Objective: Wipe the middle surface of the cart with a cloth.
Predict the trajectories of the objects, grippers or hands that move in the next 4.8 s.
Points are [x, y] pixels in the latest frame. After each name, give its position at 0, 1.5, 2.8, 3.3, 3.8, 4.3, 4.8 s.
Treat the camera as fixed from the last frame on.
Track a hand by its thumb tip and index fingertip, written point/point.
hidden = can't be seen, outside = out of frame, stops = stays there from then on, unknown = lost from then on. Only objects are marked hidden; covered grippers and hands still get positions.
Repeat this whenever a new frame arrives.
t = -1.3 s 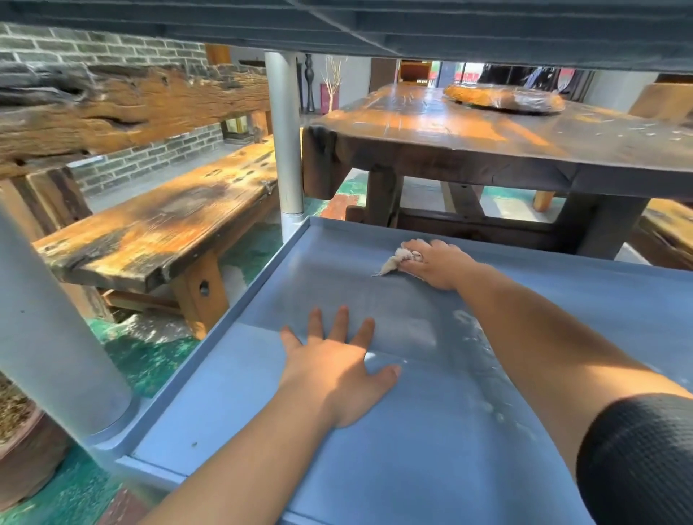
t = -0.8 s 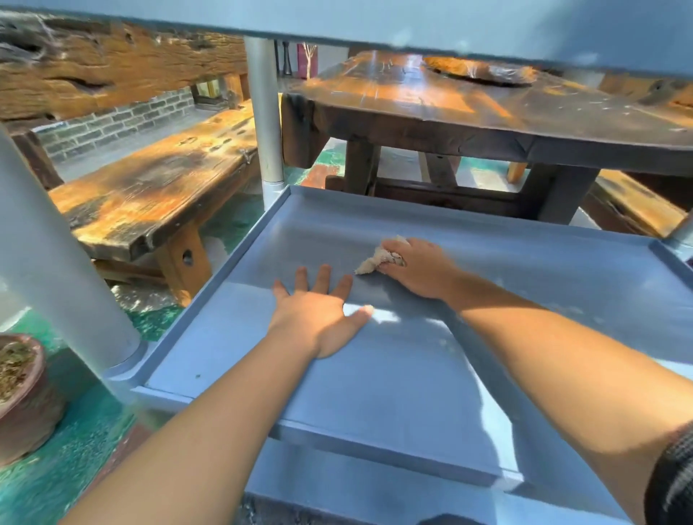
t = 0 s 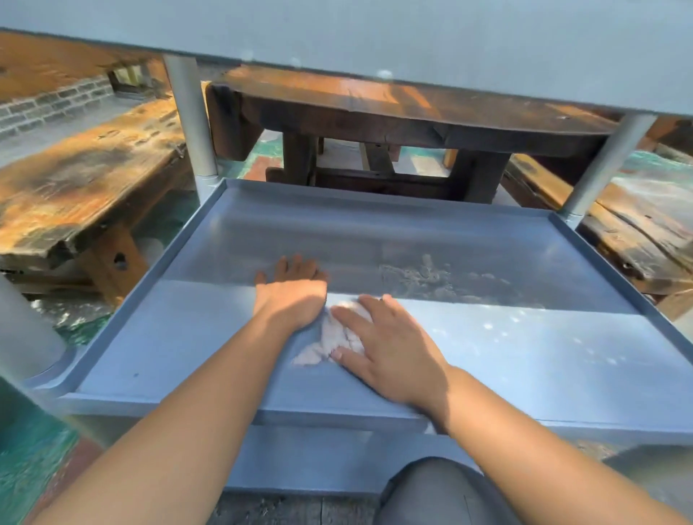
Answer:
white cleaning cloth: [338, 333] [376, 359] [385, 245] [432, 368] [461, 284] [450, 239] [501, 366]
left hand: [317, 277]/[316, 272] [345, 288]/[338, 266] [373, 288]/[347, 262] [374, 290]/[351, 263] [391, 298]/[384, 275] [395, 298]/[384, 273] [402, 295]/[386, 275]
right hand: [334, 350]/[334, 306] [377, 385]/[368, 337] [382, 257]/[384, 233] [433, 393]/[418, 346] [463, 299]/[460, 265] [453, 246]/[457, 230] [504, 389]/[494, 342]

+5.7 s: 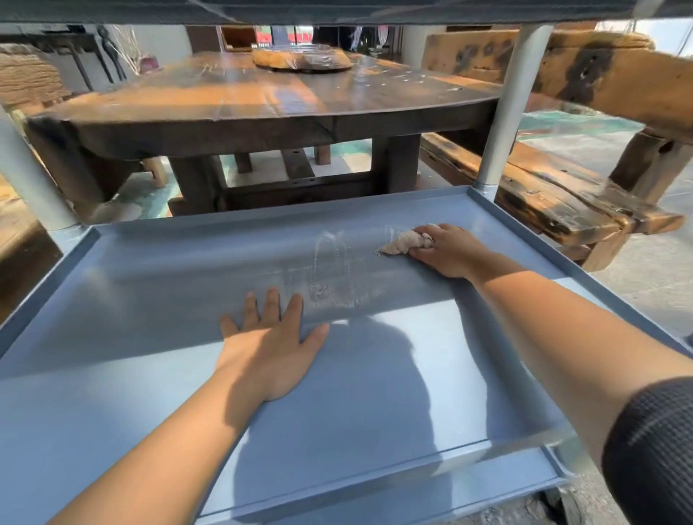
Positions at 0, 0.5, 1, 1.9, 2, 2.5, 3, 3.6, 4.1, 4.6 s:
white cleaning cloth: [408, 242] [446, 333] [504, 345] [449, 222] [448, 222] [395, 207] [286, 244] [253, 390] [487, 233] [401, 221]
left hand: [322, 324]/[297, 293] [318, 320]/[298, 294] [451, 378]/[452, 324] [342, 364]/[331, 303] [274, 367]/[258, 313] [270, 374]/[250, 315] [269, 366]/[233, 312] [239, 343]/[245, 321] [255, 352]/[246, 315] [268, 357]/[245, 310]
right hand: [409, 251]/[415, 232] [455, 358]/[447, 316] [507, 367]/[501, 319] [444, 217]/[469, 209] [445, 216]/[468, 207] [390, 208]/[408, 207] [281, 257]/[290, 247] [254, 415]/[249, 380] [471, 238]/[500, 219] [388, 221]/[401, 213]

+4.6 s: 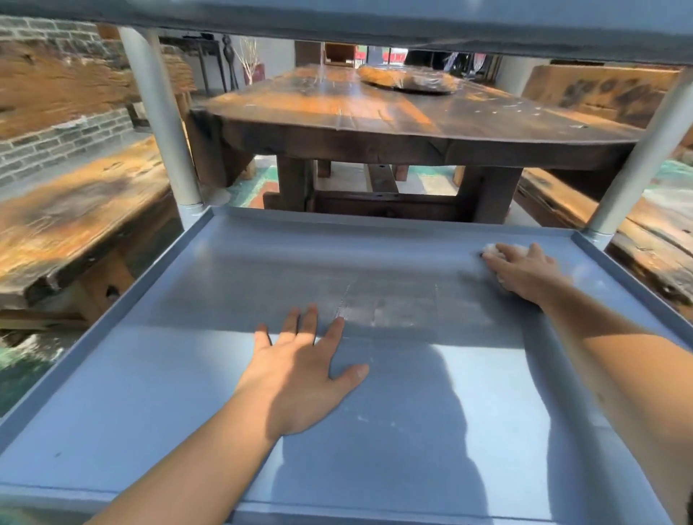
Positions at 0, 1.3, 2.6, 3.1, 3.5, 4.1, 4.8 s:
white cleaning cloth: [496, 254] [324, 466] [427, 268] [330, 438] [526, 343] [486, 300] [294, 409]
left hand: [359, 363]/[336, 311] [339, 329]/[345, 329] [371, 367]/[349, 304] [347, 334]/[354, 312] [356, 344]/[352, 306] [362, 347]/[345, 310] [249, 359]/[263, 330]
right hand: [484, 252]/[495, 246] [342, 510]/[312, 464] [425, 287]/[418, 267] [338, 477]/[317, 437] [533, 354]/[529, 312] [481, 290]/[493, 281] [296, 448]/[301, 402]

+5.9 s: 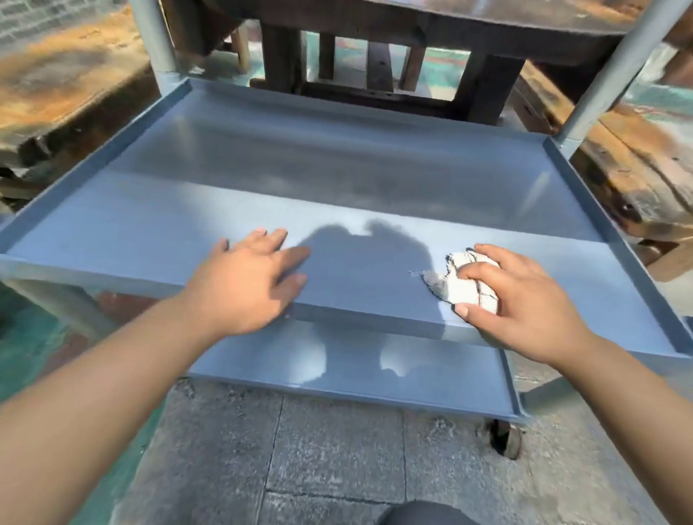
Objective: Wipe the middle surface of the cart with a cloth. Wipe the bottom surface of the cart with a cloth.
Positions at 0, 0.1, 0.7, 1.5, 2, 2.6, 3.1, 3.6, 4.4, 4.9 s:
white cleaning cloth: [466, 283] [463, 283] [259, 269] [221, 361] [211, 334] [212, 333] [220, 302] [275, 281] [273, 278] [229, 341]
left hand: [294, 268]/[296, 248] [301, 278]/[301, 254] [236, 274]/[248, 284] [210, 364]/[203, 345] [200, 348]/[196, 321] [211, 349]/[185, 317] [218, 342]/[204, 311] [222, 341]/[211, 314] [224, 339]/[210, 312] [212, 338]/[210, 313]
right hand: [458, 308]/[459, 283] [455, 306]/[456, 280] [255, 299]/[276, 218] [233, 360]/[239, 342] [204, 352]/[204, 315] [218, 346]/[208, 325] [227, 309]/[225, 291] [277, 291]/[283, 279] [266, 292]/[275, 274] [231, 359]/[227, 342]

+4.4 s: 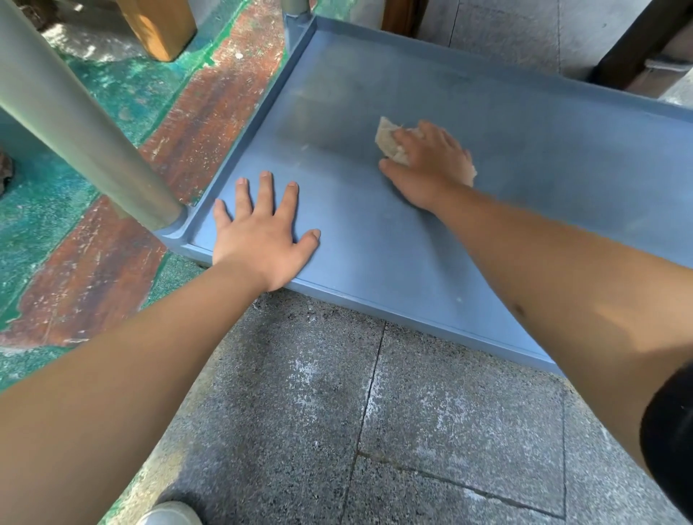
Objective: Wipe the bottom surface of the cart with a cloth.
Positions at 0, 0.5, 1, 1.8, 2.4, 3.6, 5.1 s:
white cleaning cloth: [394, 142] [323, 232] [628, 159] [370, 217] [537, 206] [412, 234] [616, 217]
left hand: [315, 228]/[293, 181] [297, 224]/[292, 183] [377, 254]/[372, 210] [366, 233]/[344, 190] [438, 279]/[420, 233] [425, 252]/[407, 210] [345, 246]/[337, 209]
right hand: [382, 163]/[394, 138] [326, 263]/[319, 234] [629, 165]/[633, 171] [366, 239]/[365, 213] [550, 226]/[543, 204] [403, 255]/[397, 234] [624, 235]/[629, 212]

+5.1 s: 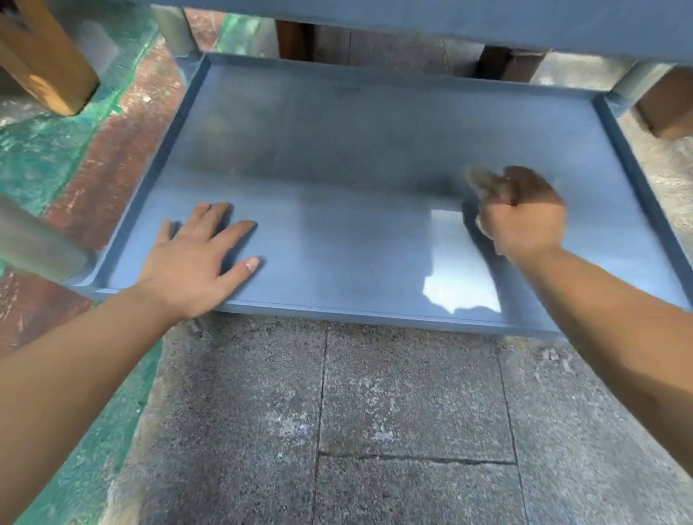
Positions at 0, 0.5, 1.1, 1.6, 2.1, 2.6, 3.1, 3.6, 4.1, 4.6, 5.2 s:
white cleaning cloth: [489, 185] [529, 155] [353, 118] [260, 225] [445, 196] [409, 252] [257, 249] [167, 288] [257, 319] [328, 256] [350, 291]
left hand: [255, 257]/[249, 225] [250, 265]/[249, 226] [250, 264]/[248, 223] [254, 262]/[228, 206] [249, 265]/[236, 222] [252, 265]/[236, 228] [188, 238]/[167, 210] [174, 217]/[174, 214] [203, 247]/[199, 237] [286, 245]/[285, 232] [290, 277]/[305, 240]
right hand: [496, 199]/[500, 179] [499, 174]/[546, 154] [347, 147]/[355, 116] [274, 251]/[257, 222] [452, 218]/[451, 183] [389, 285]/[413, 237] [237, 292]/[261, 234] [160, 298]/[155, 271] [290, 331]/[257, 305] [353, 246]/[363, 226] [361, 293]/[382, 252]

